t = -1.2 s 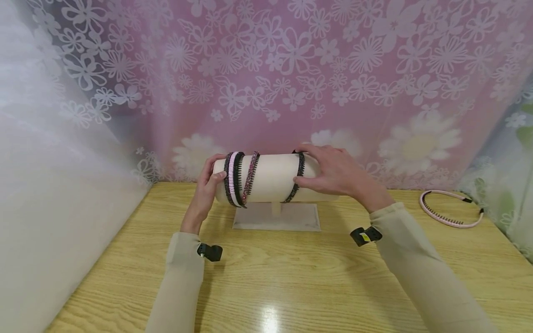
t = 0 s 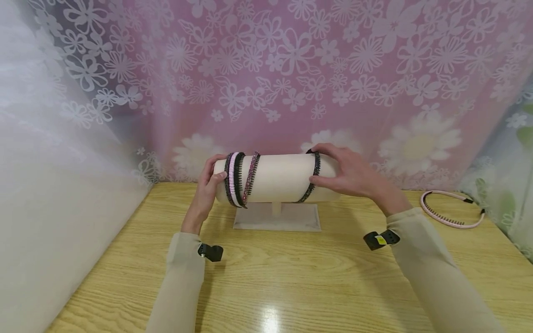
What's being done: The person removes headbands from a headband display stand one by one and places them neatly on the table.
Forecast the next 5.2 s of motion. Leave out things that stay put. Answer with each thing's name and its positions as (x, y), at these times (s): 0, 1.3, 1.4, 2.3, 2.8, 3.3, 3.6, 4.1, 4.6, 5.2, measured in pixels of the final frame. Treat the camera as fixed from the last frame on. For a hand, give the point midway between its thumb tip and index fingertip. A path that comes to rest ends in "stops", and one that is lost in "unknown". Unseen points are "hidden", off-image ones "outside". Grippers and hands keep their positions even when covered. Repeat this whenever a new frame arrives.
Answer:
black toothed headband: (316, 175) (328, 175) (328, 175) (332, 174) (337, 173) (338, 173) (340, 173) (343, 173) (344, 173) (349, 174)
right hand: (317, 165) (329, 164) (329, 164) (332, 164) (336, 164) (340, 163) (342, 164) (344, 164) (347, 166) (352, 171)

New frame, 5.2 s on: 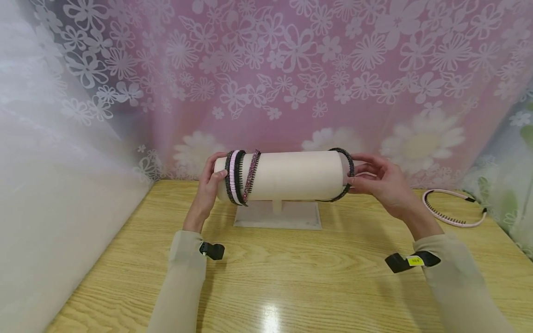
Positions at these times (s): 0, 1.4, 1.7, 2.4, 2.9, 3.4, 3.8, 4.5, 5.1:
black toothed headband: (351, 173) (368, 182) (373, 186) (382, 194) (378, 194) (378, 198) (374, 199) stops
right hand: (353, 169) (373, 184) (378, 188) (391, 196) (392, 203) (390, 208) (388, 210) (386, 212) (381, 211)

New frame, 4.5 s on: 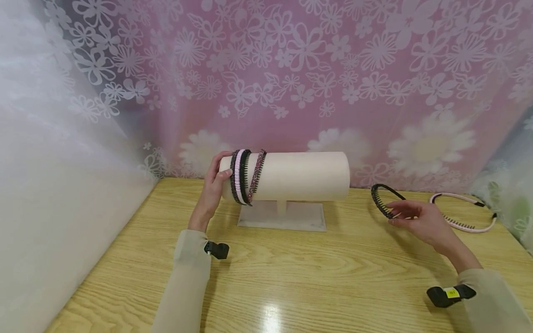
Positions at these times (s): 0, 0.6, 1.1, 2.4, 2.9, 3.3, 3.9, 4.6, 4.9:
black toothed headband: (381, 203) (382, 202) (382, 201) (384, 201) (402, 197) stops
right hand: (393, 214) (388, 214) (388, 212) (393, 203) (388, 197) (382, 192) (370, 183) (352, 168) (338, 165)

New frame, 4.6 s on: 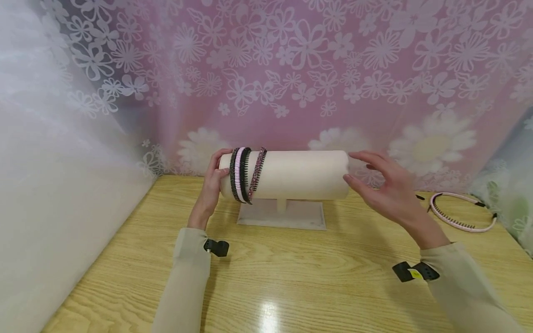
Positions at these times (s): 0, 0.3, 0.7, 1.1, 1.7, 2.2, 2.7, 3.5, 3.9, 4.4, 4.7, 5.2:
pink speckled toothed headband: (257, 172) (257, 172) (257, 172) (257, 172) (257, 172) (257, 172) (256, 172) (256, 172) (260, 173) (262, 174) (263, 173) (269, 174)
right hand: (353, 169) (339, 166) (323, 161) (306, 160) (276, 160) (268, 160) (266, 159) (263, 159) (264, 160) (264, 160) (265, 160) (270, 161)

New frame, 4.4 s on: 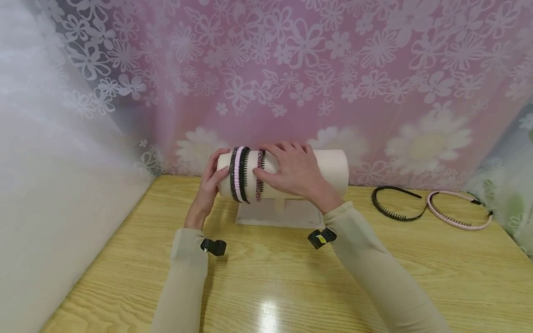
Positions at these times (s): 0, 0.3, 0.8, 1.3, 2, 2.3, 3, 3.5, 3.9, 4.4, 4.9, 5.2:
pink speckled toothed headband: (260, 173) (261, 173) (267, 173) (272, 174) (280, 173) (282, 173) (291, 173) (295, 173) (297, 173) (301, 173) (308, 173) (310, 172)
right hand: (262, 159) (263, 159) (268, 160) (274, 160) (281, 161) (284, 160) (292, 159) (296, 159) (299, 158) (302, 159) (308, 158) (310, 159)

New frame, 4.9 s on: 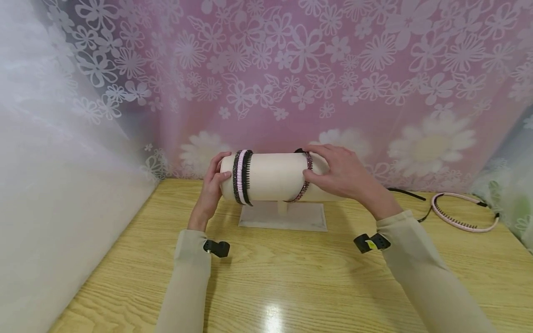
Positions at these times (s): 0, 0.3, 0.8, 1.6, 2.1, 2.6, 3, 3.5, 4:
pink speckled toothed headband: (309, 175) (311, 175) (317, 174) (321, 175) (325, 175) (330, 175) (333, 175) (335, 175) (338, 175)
right hand: (309, 160) (312, 161) (316, 163) (321, 163) (324, 163) (328, 163) (330, 163) (333, 163) (336, 162)

